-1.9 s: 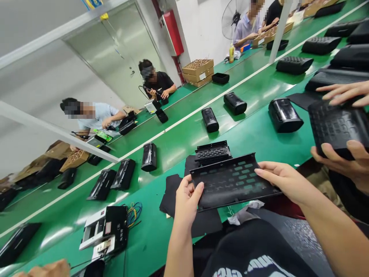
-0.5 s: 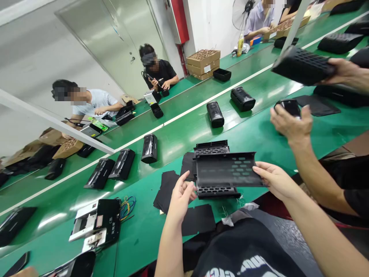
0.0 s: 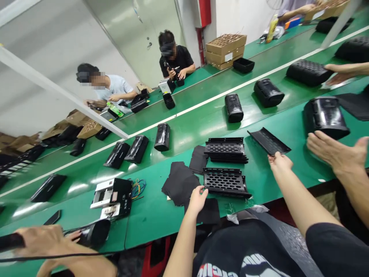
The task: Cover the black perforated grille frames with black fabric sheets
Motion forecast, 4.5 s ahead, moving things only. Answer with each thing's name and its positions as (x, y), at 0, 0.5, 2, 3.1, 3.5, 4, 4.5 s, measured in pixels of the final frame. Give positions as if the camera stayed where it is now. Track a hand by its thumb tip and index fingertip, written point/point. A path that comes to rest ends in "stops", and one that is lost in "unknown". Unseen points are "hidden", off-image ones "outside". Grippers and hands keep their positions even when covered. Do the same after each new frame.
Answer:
black grille frame with fabric: (252, 156) (260, 147) hidden hidden hidden hidden hidden
black fabric sheet: hidden (203, 214) (234, 171) (216, 193) (220, 182) (224, 181) (218, 179)
left hand: (204, 191)/(203, 188) (193, 218)/(189, 215) (189, 207)/(189, 210) (191, 191)/(200, 183) (209, 174)/(208, 181) (207, 176)/(204, 174) (203, 174)/(198, 173)

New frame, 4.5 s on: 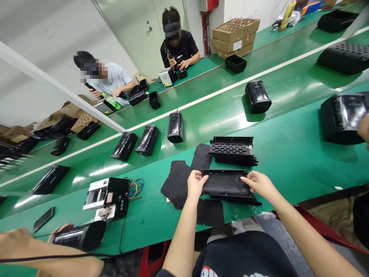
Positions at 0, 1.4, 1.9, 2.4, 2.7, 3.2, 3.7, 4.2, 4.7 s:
black perforated grille frame: (226, 184) (248, 188) (280, 144) (276, 150) stops
black fabric sheet: (226, 185) (250, 193) (280, 145) (275, 151) stops
black fabric sheet: hidden hidden (206, 213) (207, 216) (198, 210) (203, 209) (245, 167) (229, 185) (228, 201)
left hand: (207, 177)/(202, 176) (195, 182)/(193, 173) (190, 218)/(184, 213) (196, 214)/(194, 219) (201, 215)/(199, 214) (198, 214)/(197, 213) (191, 211)/(188, 214) (210, 196)/(208, 181) (193, 202)/(204, 190)
right hand: (241, 178)/(249, 181) (279, 171)/(278, 168) (288, 156)/(297, 157) (274, 159)/(278, 158) (200, 221)/(203, 221) (209, 205)/(212, 213) (258, 164)/(257, 166) (247, 178)/(244, 175) (255, 181)/(236, 185)

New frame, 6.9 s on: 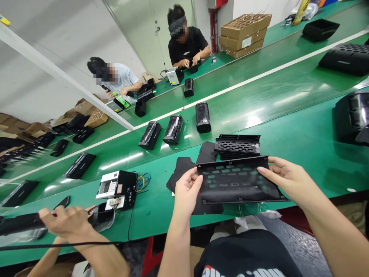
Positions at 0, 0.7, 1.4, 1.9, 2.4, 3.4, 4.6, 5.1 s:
black perforated grille frame: (238, 182) (243, 187) (270, 153) (279, 142) stops
black perforated grille frame: hidden hidden (238, 188) (238, 188) (238, 188) (238, 188) (248, 191) (238, 190)
black fabric sheet: (238, 185) (243, 189) (270, 155) (279, 143) stops
black fabric sheet: hidden hidden (202, 199) (202, 199) (202, 199) (201, 207) (229, 176) (221, 174)
left hand: (203, 177)/(199, 168) (202, 181)/(196, 167) (194, 206)/(186, 201) (192, 207)/(188, 204) (192, 207)/(188, 204) (201, 205)/(201, 209) (236, 205)/(240, 199) (231, 201)/(232, 197)
right hand: (259, 171)/(260, 163) (274, 175)/(268, 160) unknown

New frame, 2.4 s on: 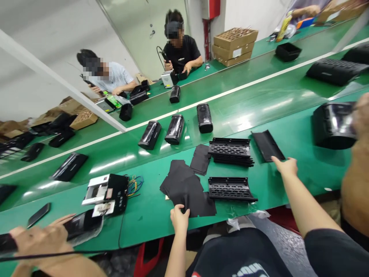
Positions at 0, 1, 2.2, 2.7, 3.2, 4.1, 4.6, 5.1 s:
black perforated grille frame: (231, 189) (231, 189) (240, 192) (231, 191) (227, 195) (232, 188) stops
black fabric sheet: (196, 202) (196, 210) (223, 178) (215, 176) (219, 177) (231, 187) stops
left hand: (187, 210)/(183, 207) (196, 208)/(195, 212) (229, 206)/(233, 200) (224, 202)/(225, 199) (211, 187)/(209, 180) (216, 185)/(216, 188) (215, 186)/(212, 181) (209, 178)/(207, 176)
right hand: (274, 158)/(283, 157) (199, 204)/(202, 211) (230, 173)/(226, 171) (226, 171)/(223, 167) (236, 172)/(234, 165) (245, 188)/(253, 192) (244, 183)/(253, 184) (242, 177)/(248, 176)

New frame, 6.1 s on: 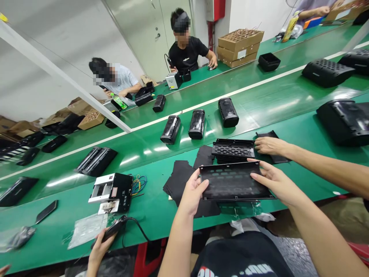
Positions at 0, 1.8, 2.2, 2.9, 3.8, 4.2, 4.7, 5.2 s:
black perforated grille frame: (234, 182) (278, 152) stops
black fabric sheet: (234, 183) (278, 152) stops
black fabric sheet: hidden (200, 204) (198, 201) (205, 200) (252, 179) (231, 185) (226, 196) (226, 198)
left hand: (209, 182)/(203, 167) (192, 215)/(190, 212) (204, 206)/(201, 204) (198, 199)/(199, 202) (184, 195)/(182, 193) (215, 187)/(225, 187) (204, 189)/(209, 184) (205, 186)/(210, 185)
right hand: (252, 173)/(246, 159) (274, 154)/(293, 151) (204, 214)/(206, 213) (211, 198)/(214, 205) (267, 172)/(262, 167) (243, 178)/(239, 175) (259, 179)/(245, 180) (240, 190)/(235, 186)

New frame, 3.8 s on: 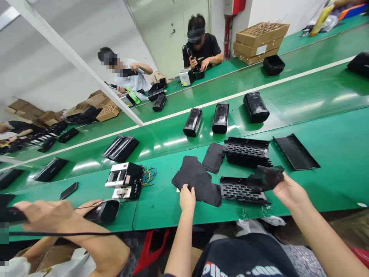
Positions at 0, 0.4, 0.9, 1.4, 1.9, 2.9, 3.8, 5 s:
black perforated grille frame: (242, 190) (242, 190) (242, 190) (242, 190) (240, 189) (246, 184) (248, 180) (328, 191)
black fabric sheet: (264, 178) (242, 183) (239, 194) (238, 197) (241, 188) (249, 187) (251, 181) (328, 192)
left hand: (192, 188)/(190, 186) (225, 182)/(234, 184) (216, 181)/(220, 177) (216, 180)/(220, 180) (225, 184)/(223, 183) (221, 186)/(213, 174) (216, 179)/(210, 169) (190, 189)/(182, 186)
right hand: (281, 173)/(276, 168) (255, 176)/(250, 172) (273, 178)/(257, 178) (251, 187)/(246, 183) (254, 185)/(258, 187) (266, 179)/(272, 180) (272, 174)/(275, 174) (331, 212)/(338, 218)

